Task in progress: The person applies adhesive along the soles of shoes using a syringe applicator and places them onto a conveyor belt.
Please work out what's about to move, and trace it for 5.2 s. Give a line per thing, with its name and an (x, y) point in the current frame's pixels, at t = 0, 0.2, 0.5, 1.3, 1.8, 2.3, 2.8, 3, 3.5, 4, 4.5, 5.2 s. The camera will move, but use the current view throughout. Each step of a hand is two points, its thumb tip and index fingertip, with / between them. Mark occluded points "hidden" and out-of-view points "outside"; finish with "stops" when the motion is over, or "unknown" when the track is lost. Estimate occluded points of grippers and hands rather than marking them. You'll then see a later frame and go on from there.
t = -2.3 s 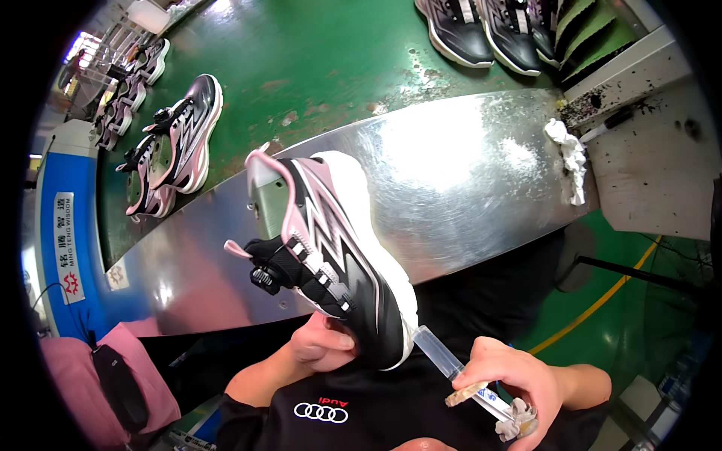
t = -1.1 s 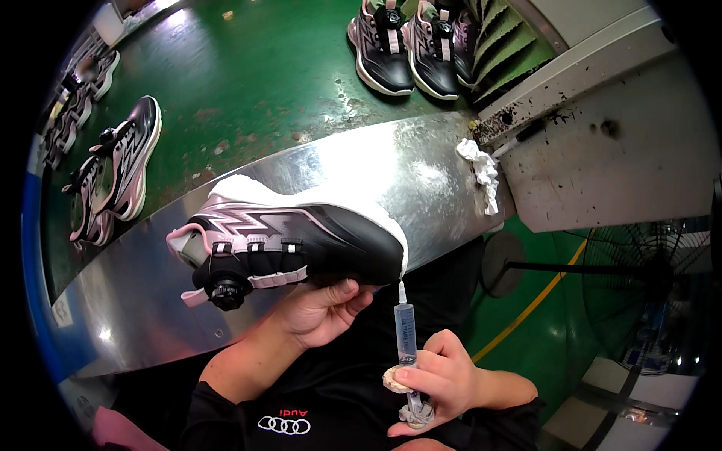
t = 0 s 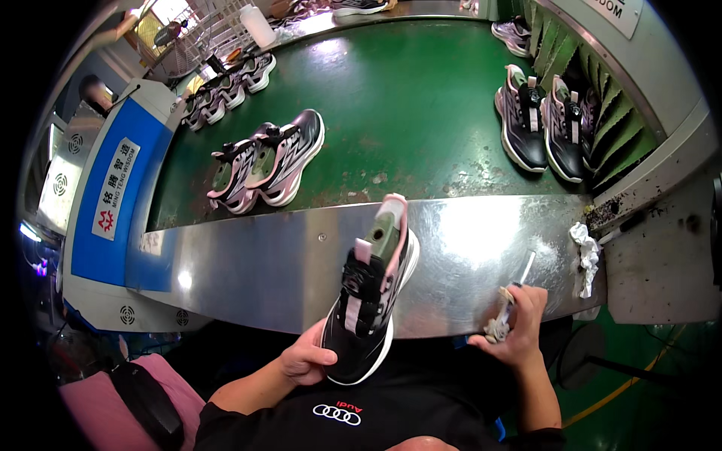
clear glue syringe: (513, 293) (510, 283) (507, 284) (508, 277) (535, 297) (529, 312) (464, 310) (432, 316) (414, 308) (416, 309) (423, 307) (420, 336)
black and pink sneaker: (370, 293) (405, 224) (475, 126) stops
black and pink sneaker: (287, 158) (287, 158) (287, 158) (293, 165) (340, 253) (369, 255) (343, 283) (346, 290) (341, 298) (335, 287) (330, 274) (328, 253)
left hand: (339, 358)/(367, 319) (389, 282)/(404, 245) (446, 188)/(451, 183) (269, 183)/(259, 154) (288, 248)/(285, 210) (368, 192)/(361, 178) (319, 267)/(328, 206) (327, 286)/(330, 217) (329, 298)/(331, 230) (320, 283)/(321, 216) (303, 250)/(318, 195) (292, 206)/(331, 182)
right hand: (468, 339)/(511, 290) (467, 322)/(508, 277) (466, 319)/(509, 275) (460, 327)/(509, 273) (500, 343)/(535, 286) (518, 376)/(537, 298) (582, 402)/(477, 294) (575, 402)/(441, 301) (558, 387)/(420, 290) (532, 401)/(428, 294) (517, 410)/(428, 298) (482, 422)/(423, 335)

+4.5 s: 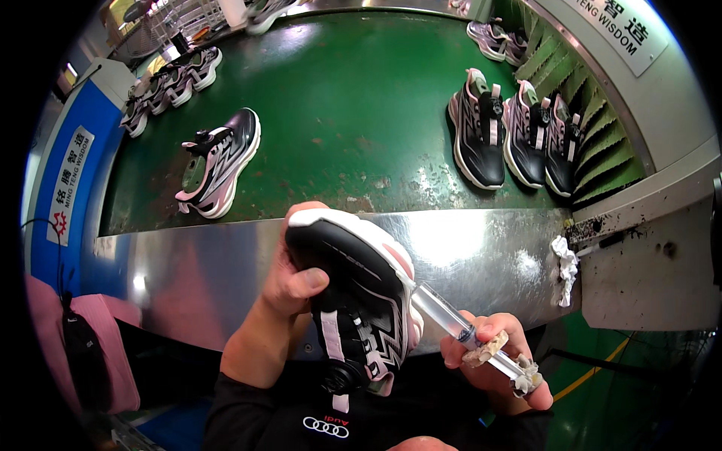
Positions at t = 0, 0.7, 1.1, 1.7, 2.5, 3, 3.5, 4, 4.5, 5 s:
clear glue syringe: (469, 336) (450, 355) (447, 377) (442, 375) (418, 363) (417, 374) (415, 386) (450, 429) (493, 435) (479, 425)
black and pink sneaker: (355, 302) (347, 280) (343, 279) (327, 286) (301, 305) (314, 322) (343, 324) (356, 329) (379, 319) (387, 305)
left hand: (325, 279)/(330, 207) (307, 225)/(344, 192) (287, 204)/(329, 192) (277, 204)/(306, 195) (219, 293)/(231, 284) (242, 354)/(251, 329) (310, 405)/(322, 354) (349, 407)/(383, 370) (416, 379)/(437, 342) (434, 358)/(446, 311)
right hand: (553, 409)/(481, 330) (516, 421)/(454, 354) (507, 437)/(453, 377) (494, 437)/(446, 377) (441, 434)/(421, 362) unknown

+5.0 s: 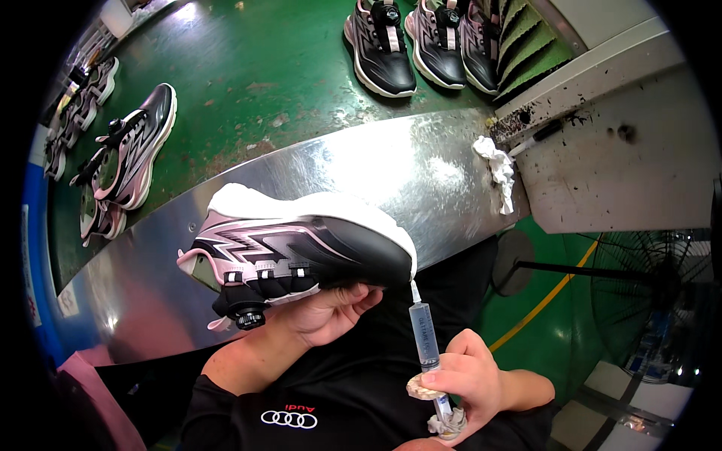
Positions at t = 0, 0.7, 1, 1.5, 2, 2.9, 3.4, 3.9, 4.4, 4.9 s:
clear glue syringe: (430, 361) (405, 354) (403, 352) (450, 289) (421, 261) (449, 236) (489, 222) (490, 225) (484, 233) (469, 240)
black and pink sneaker: (299, 248) (292, 238) (291, 233) (257, 279) (337, 47) stops
black and pink sneaker: (135, 147) (135, 147) (135, 147) (135, 147) (135, 147) (140, 149) (180, 198) (219, 223) stops
left hand: (357, 293)/(360, 238) (349, 284)/(370, 259) (348, 282)/(370, 257) (284, 362)/(298, 313) (292, 132)/(301, 123) (135, 183)/(118, 161) (165, 272)/(127, 225) outside/(323, 450) outside (148, 433)/(178, 351)
right hand: (422, 444)/(417, 380) (385, 407)/(389, 370) (383, 403)/(388, 366) (409, 364)/(445, 298) (403, 331)/(421, 264) (447, 293)/(443, 239) (537, 245)/(480, 208) (550, 249)/(494, 209) (548, 260)/(488, 215) (518, 291)/(471, 226)

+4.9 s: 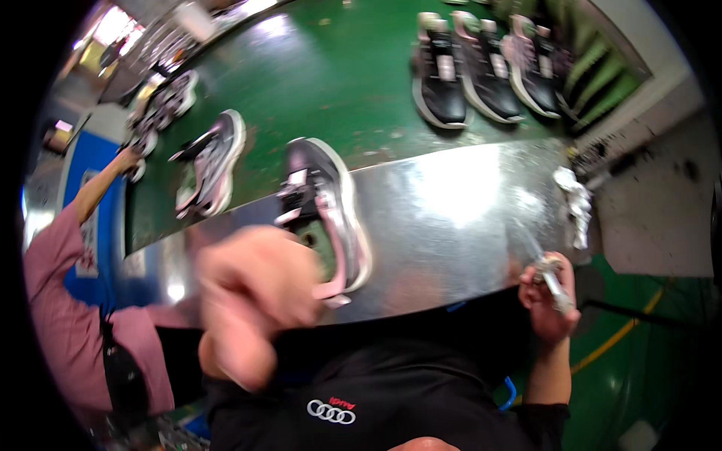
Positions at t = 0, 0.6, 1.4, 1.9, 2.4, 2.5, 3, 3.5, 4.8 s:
clear glue syringe: (541, 265) (522, 253) (498, 294) (408, 321) (399, 317) (403, 317) (414, 304) (428, 281) (394, 286)
black and pink sneaker: (325, 218) (310, 220) (360, 256) (386, 272) (388, 280) (385, 278) (362, 271) (329, 257) (316, 266)
left hand: (231, 361)/(278, 308) (273, 153)/(283, 171) (288, 239)/(302, 182) (312, 289)/(303, 213) (313, 295)/(304, 222) (310, 293)/(301, 219) (293, 274)/(291, 201) (245, 226)/(315, 185) (244, 231)/(271, 194)
right hand: (575, 319)/(546, 253) (506, 307)/(521, 236) (603, 402)/(510, 283) (576, 429)/(416, 316) (560, 422)/(404, 304) (559, 422)/(410, 309) (537, 414)/(429, 298) (534, 370)/(431, 267) (381, 397)/(376, 305)

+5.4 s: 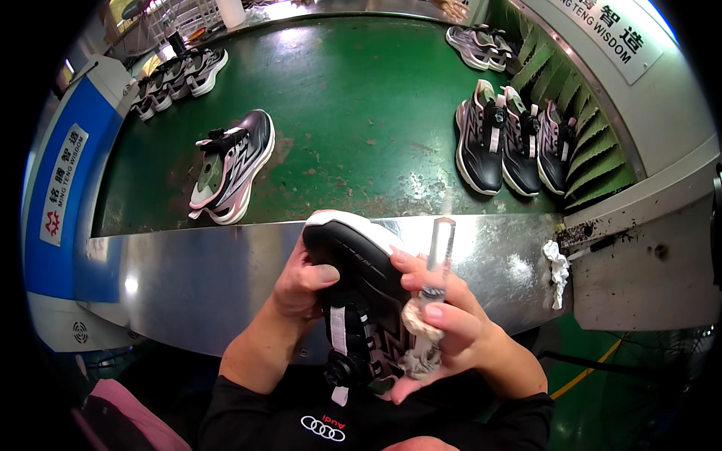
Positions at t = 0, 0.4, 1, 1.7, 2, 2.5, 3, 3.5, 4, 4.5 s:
clear glue syringe: (432, 293) (435, 293) (486, 291) (466, 253) (493, 277) (519, 323) (511, 347) (471, 361) (455, 352) (447, 352)
black and pink sneaker: (359, 302) (361, 300) (359, 304) (353, 303) (355, 292) (356, 296) (352, 313) (348, 319) (347, 320) (341, 316)
left hand: (333, 273)/(361, 225) (334, 270)/(365, 223) (315, 266)/(350, 218) (312, 263)/(346, 219) (313, 237)/(351, 211) (306, 245)/(346, 217) (307, 283)/(331, 228) (318, 309)/(334, 240) (317, 315)/(332, 244) (307, 296)/(324, 235)
right hand: (399, 392)/(431, 312) (407, 395)/(426, 306) (445, 421)/(506, 298) (494, 341)/(466, 209) (514, 351)/(496, 254) (512, 364)/(527, 308) (557, 420)/(514, 338) (574, 410)/(486, 357) (558, 412)/(468, 353) (538, 422)/(463, 354)

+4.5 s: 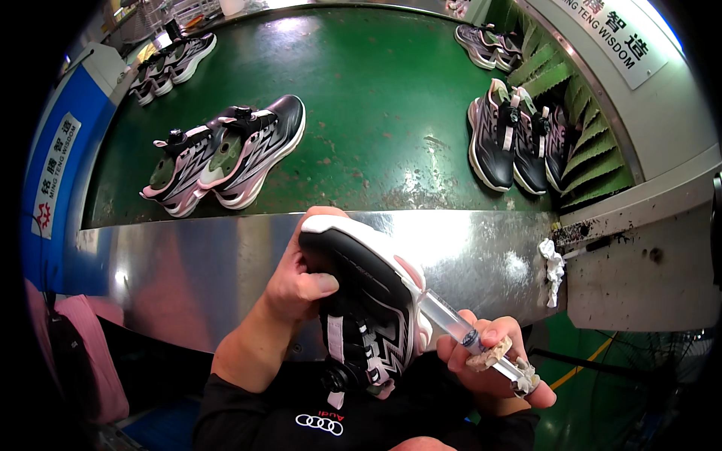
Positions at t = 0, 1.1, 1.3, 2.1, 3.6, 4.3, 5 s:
clear glue syringe: (470, 338) (449, 345) (446, 350) (443, 384) (418, 369) (412, 381) (442, 405)
black and pink sneaker: (363, 304) (352, 288) (348, 287) (339, 285) (289, 305) (309, 331) (341, 316)
left hand: (330, 284)/(343, 222) (304, 245)/(343, 205) (305, 239)/(341, 201) (284, 215)/(318, 198) (213, 303)/(225, 290) (264, 389)/(270, 343) (329, 402)/(353, 355)
right hand: (554, 403)/(489, 338) (520, 411)/(456, 344) (514, 418)/(454, 350) (499, 442)/(446, 385) (434, 438)/(424, 371) (425, 450)/(417, 384) outside/(438, 410)

